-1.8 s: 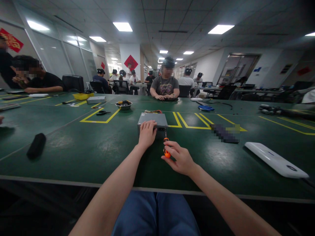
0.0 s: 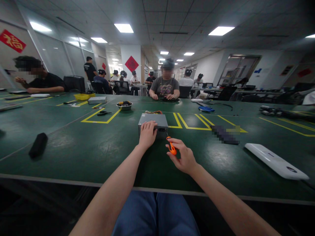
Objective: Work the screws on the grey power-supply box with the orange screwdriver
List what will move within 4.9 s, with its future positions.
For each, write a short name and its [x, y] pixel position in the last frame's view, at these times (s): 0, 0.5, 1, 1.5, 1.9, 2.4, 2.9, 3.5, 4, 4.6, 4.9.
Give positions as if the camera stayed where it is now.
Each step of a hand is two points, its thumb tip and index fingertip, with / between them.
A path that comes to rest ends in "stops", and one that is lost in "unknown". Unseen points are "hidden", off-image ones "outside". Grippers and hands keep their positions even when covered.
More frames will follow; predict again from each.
orange screwdriver: [171, 146] [163, 149] [162, 147] [160, 147] stops
right hand: [169, 155]/[170, 146] [161, 159]/[161, 151] [160, 158]/[160, 149] [159, 160]/[156, 150] [158, 159]/[158, 150] [158, 161]/[157, 150] [157, 162]/[157, 151] [158, 161]/[154, 153] [158, 161]/[154, 153] [158, 160]/[160, 152] [157, 162]/[155, 152]

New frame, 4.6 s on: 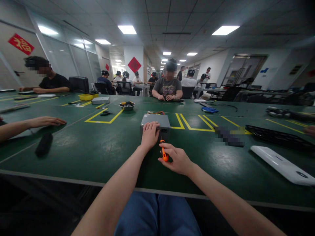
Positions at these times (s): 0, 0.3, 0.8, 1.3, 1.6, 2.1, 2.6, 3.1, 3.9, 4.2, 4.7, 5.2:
orange screwdriver: [163, 149] [161, 150] [164, 148] [177, 146] [177, 146] [178, 147] [174, 148] [175, 147] [172, 147] stops
right hand: [160, 161]/[162, 153] [159, 163]/[158, 153] [162, 156]/[160, 151] [174, 152]/[175, 148] [174, 151]/[175, 147] [174, 150]/[174, 148] [172, 157]/[170, 150] [174, 157]/[172, 148] [173, 159]/[167, 149] [171, 159]/[172, 151] stops

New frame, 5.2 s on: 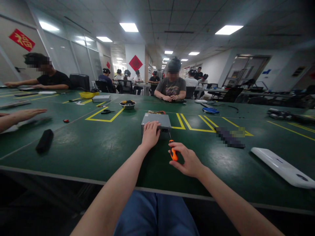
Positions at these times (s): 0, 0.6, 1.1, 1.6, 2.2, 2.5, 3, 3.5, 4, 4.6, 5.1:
orange screwdriver: [173, 149] [173, 148] [174, 148] [173, 148] [175, 148] [173, 147] [173, 148] [168, 149] [166, 150] [161, 150] [162, 147]
right hand: [171, 161]/[171, 150] [173, 159]/[168, 149] [173, 158]/[170, 149] [171, 159]/[171, 150] [172, 158]/[171, 150] [173, 158]/[169, 149] [170, 160]/[170, 150] [166, 161]/[168, 152] [162, 162]/[164, 153] [162, 162]/[156, 155] [165, 160]/[158, 153]

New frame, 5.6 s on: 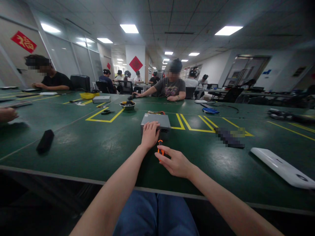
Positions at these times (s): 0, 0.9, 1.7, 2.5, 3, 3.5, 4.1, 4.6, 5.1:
right hand: [161, 161]/[156, 155] [161, 161]/[157, 154] [161, 163]/[156, 154] [160, 163]/[156, 154] [161, 161]/[157, 152] [161, 160]/[160, 152] [161, 161]/[162, 152] stops

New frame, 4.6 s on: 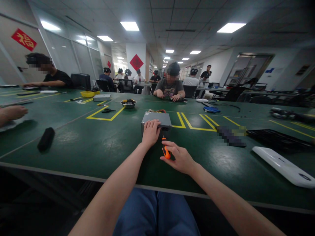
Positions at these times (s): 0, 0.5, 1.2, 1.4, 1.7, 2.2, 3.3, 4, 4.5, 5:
orange screwdriver: [166, 147] [166, 147] [171, 147] [176, 145] [176, 146] [177, 146] [174, 146] stops
right hand: [162, 159]/[164, 150] [162, 160]/[163, 150] [168, 155]/[167, 147] [173, 153]/[173, 146] [173, 153]/[172, 147] [174, 152]/[172, 147] [171, 156]/[172, 147] [171, 156]/[167, 148] [168, 157]/[168, 148] [169, 157]/[169, 149]

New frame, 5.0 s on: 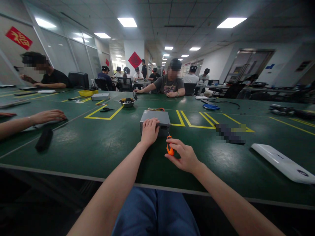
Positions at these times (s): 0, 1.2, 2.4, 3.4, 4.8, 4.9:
orange screwdriver: [170, 145] [168, 146] [164, 146] [161, 147] [162, 146] [164, 146]
right hand: [167, 156]/[168, 148] [166, 158]/[163, 148] [163, 157]/[159, 148] [161, 159]/[157, 147] [162, 157]/[158, 147] [161, 156]/[161, 147]

